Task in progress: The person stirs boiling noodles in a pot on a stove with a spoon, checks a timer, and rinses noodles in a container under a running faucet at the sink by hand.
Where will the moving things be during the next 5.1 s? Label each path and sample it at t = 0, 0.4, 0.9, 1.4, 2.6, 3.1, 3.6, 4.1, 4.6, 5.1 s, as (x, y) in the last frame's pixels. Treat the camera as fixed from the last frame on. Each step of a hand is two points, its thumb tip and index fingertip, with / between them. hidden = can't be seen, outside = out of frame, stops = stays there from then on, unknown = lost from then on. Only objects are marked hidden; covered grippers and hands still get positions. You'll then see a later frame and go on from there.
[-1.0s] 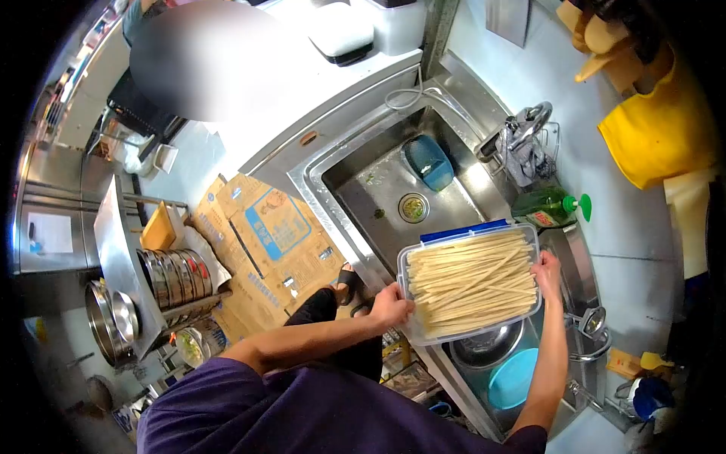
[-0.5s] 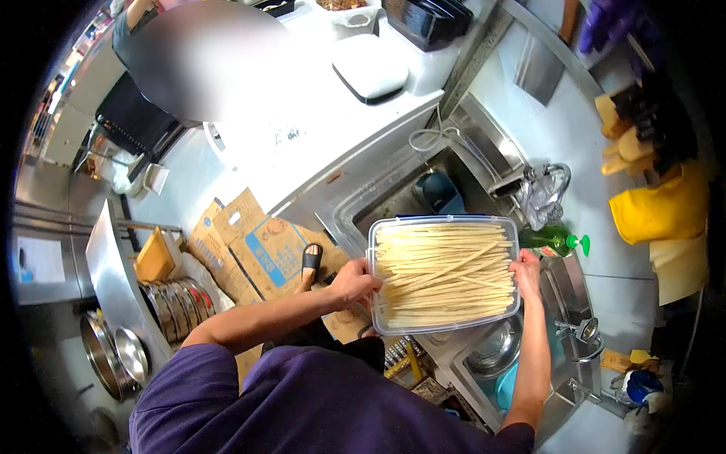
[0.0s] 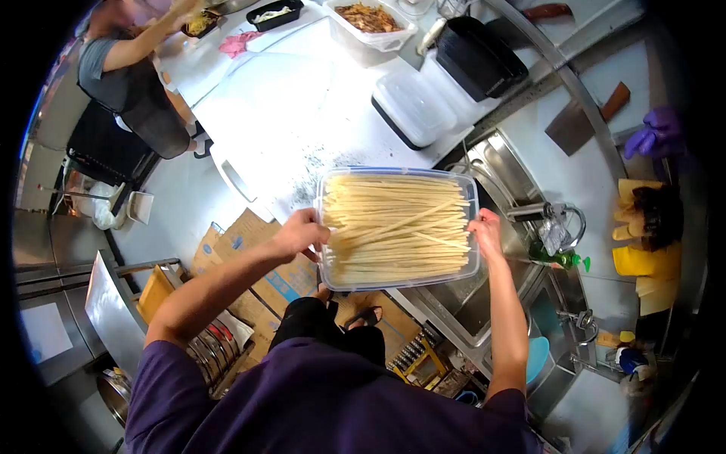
clear plastic container of noodles with blue clips: (397, 228) (335, 175) (328, 166) stops
left hand: (329, 235)/(327, 229) (259, 162)/(266, 156) (254, 140)/(253, 124) (280, 186)/(315, 134) (286, 183)/(314, 140) (304, 149)/(320, 131) (502, 294)/(534, 293) (428, 373)/(426, 369) (453, 435)/(454, 430) outside
right hand: (471, 226)/(477, 225) (409, 183)/(417, 184) (349, 173)/(379, 134) (318, 200)/(325, 133) (329, 179)/(335, 155) (358, 159)/(359, 144) (516, 373)/(525, 360) outside outside outside

